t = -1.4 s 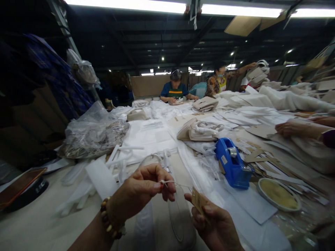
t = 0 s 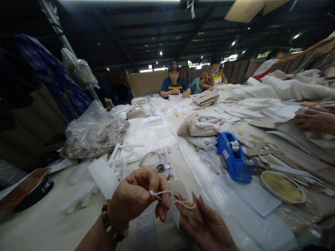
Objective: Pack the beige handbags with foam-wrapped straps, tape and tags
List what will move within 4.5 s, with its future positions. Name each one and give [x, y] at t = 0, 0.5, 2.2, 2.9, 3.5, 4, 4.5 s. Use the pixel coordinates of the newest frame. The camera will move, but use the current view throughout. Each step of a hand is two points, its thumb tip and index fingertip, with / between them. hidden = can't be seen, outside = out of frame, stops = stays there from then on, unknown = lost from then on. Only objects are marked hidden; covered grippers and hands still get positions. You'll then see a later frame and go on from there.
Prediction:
brown and white hang tag with string: [193, 208] [182, 217] [162, 185] [176, 165] [173, 161] hidden hidden
left hand: [153, 198]/[154, 198] [145, 202]/[150, 201] [157, 182]/[157, 183] [162, 157]/[166, 155] [158, 158]/[162, 157] [152, 160]/[158, 159] [153, 159]/[158, 160]
right hand: [198, 200]/[185, 197] [186, 206]/[177, 216] unknown

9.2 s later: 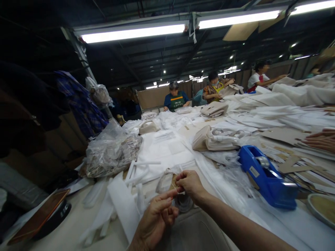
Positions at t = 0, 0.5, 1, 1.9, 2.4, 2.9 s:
brown and white hang tag with string: [176, 184] [171, 186] [173, 183] [170, 190] [173, 188] [186, 189]
left hand: [174, 200]/[177, 192] [173, 187]/[175, 184] [176, 182]/[178, 185] [163, 198]/[171, 194] [163, 202]/[175, 201] [187, 210]/[190, 209]
right hand: [174, 176]/[175, 180] [173, 195]/[169, 185] [175, 189]/[171, 183] [175, 177]/[177, 178] [180, 182]/[171, 182] [180, 178]/[177, 179]

